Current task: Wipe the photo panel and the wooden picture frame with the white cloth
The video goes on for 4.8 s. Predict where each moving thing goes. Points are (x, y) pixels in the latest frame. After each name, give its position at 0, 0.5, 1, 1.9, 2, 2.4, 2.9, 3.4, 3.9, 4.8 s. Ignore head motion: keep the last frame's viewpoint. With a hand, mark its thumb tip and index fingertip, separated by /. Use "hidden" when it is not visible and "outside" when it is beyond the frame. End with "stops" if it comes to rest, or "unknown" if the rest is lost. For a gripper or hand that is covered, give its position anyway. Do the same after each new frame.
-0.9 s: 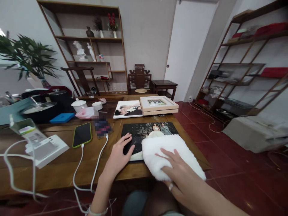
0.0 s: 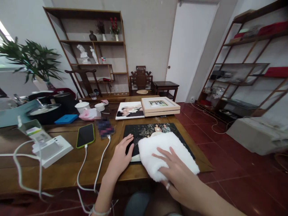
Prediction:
white fluffy cloth: (166, 155) (156, 124) (164, 155) (157, 142) (162, 155) (159, 135) (153, 136) (175, 143) (147, 138) (149, 126)
left hand: (133, 144)/(135, 138) (133, 144)/(136, 139) (133, 144)/(136, 139) (133, 144)/(135, 138) (133, 144)/(135, 138) (133, 144)/(135, 139) (132, 144)/(135, 139) (133, 144)/(135, 139) (125, 139)/(127, 129) (133, 144)/(138, 140)
right hand: (167, 179)/(154, 176) (149, 130)/(147, 130) (161, 179)/(151, 178) (151, 161)/(144, 157) (154, 180)/(146, 174) (151, 147)/(146, 143) (144, 151)/(138, 146) (170, 153)/(164, 152) (136, 154)/(131, 150) (140, 130)/(140, 133)

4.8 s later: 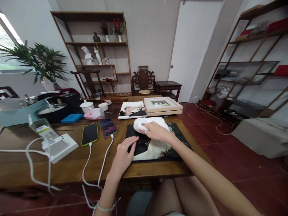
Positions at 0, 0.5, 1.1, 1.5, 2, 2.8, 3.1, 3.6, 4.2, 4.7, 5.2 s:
white fluffy cloth: (151, 125) (158, 124) (188, 154) (178, 131) (186, 144) (173, 123) (181, 144) (174, 128) (185, 162) (165, 123) (171, 157)
right hand: (142, 130)/(142, 132) (153, 128)/(151, 130) (191, 171)/(182, 171) (176, 137)/(177, 142) (185, 159)/(180, 160) (167, 129)/(164, 130) (182, 162)/(174, 161) (171, 137)/(167, 136) (192, 189)/(178, 188) (159, 129)/(156, 129) (172, 185)/(160, 182)

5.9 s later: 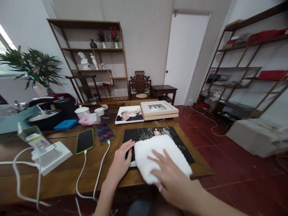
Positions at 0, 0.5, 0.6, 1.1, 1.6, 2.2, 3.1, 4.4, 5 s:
white fluffy cloth: (161, 157) (153, 127) (154, 130) (160, 142) (155, 149) (168, 131) (164, 133) (178, 145) (181, 146)
right hand: (158, 181)/(148, 177) (147, 133)/(143, 130) (146, 138)/(142, 135) (153, 155)/(147, 151) (150, 171)/(142, 168) (158, 137)/(155, 134) (155, 138)/(153, 139) (176, 155)/(172, 156) (181, 162)/(177, 164)

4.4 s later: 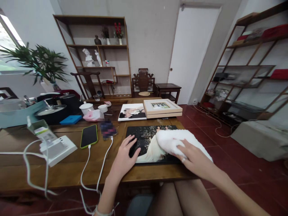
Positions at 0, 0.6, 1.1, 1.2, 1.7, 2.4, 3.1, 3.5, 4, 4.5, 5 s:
white fluffy cloth: (181, 144) (184, 146) (177, 132) (175, 127) (183, 160) (176, 137) (164, 125) (166, 159) (156, 126) (174, 149) (143, 126)
left hand: (139, 148)/(138, 139) (139, 148)/(139, 140) (138, 148)/(138, 140) (138, 148)/(138, 140) (139, 148)/(138, 140) (138, 148)/(137, 138) (135, 145)/(138, 139) (134, 145)/(137, 138) (133, 144)/(137, 138) (135, 144)/(137, 139) (135, 145)/(138, 139)
right hand: (179, 154)/(175, 155) (183, 161)/(180, 163) (173, 139)/(169, 140) (170, 133)/(166, 134) (188, 184)/(180, 185) (170, 147)/(166, 146) (158, 129)/(157, 132) (165, 185)/(154, 183) (150, 132)/(146, 132) (177, 167)/(171, 169) (135, 133)/(132, 133)

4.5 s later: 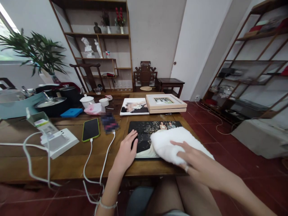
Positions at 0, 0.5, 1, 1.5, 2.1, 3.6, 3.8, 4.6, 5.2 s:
white fluffy cloth: (179, 145) (146, 121) (183, 125) (150, 136) (156, 146) (221, 115) (205, 120) (185, 136) (178, 125)
dark wedding photo panel with white back: (159, 140) (159, 140) (159, 140) (159, 140) (157, 149) (151, 143) (155, 147) (157, 145) (159, 143)
left hand: (138, 139)/(140, 133) (138, 140)/(140, 134) (138, 140)/(141, 135) (126, 133)/(128, 124) (87, 141)/(113, 121) (125, 137)/(124, 133) (131, 138)/(130, 135) (137, 145)/(131, 139) (134, 142)/(132, 135)
right hand: (182, 163)/(175, 164) (137, 127)/(134, 127) (176, 129)/(172, 129) (144, 155)/(137, 152) (152, 168)/(153, 172) (216, 126)/(220, 120) (211, 134)/(207, 139) (193, 149)/(180, 149) (182, 137)/(168, 135)

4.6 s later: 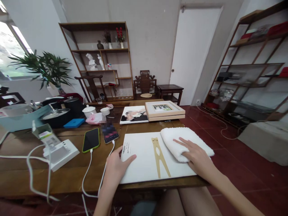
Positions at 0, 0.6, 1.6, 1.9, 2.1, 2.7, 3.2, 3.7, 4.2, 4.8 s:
white fluffy cloth: (184, 143) (177, 133) (175, 133) (197, 169) (187, 150) (186, 151) (175, 133) (186, 153) (180, 135) (182, 140)
left hand: (136, 155)/(129, 149) (133, 152)/(131, 145) (135, 153)/(135, 142) stops
right hand: (193, 157)/(180, 158) (181, 146)/(167, 143) (179, 145)/(165, 142) (212, 197)/(191, 196) (204, 177)/(184, 173) (195, 173)/(174, 166) (178, 145)/(165, 142) (195, 176)/(174, 167) (182, 149)/(168, 143) (188, 154)/(173, 149)

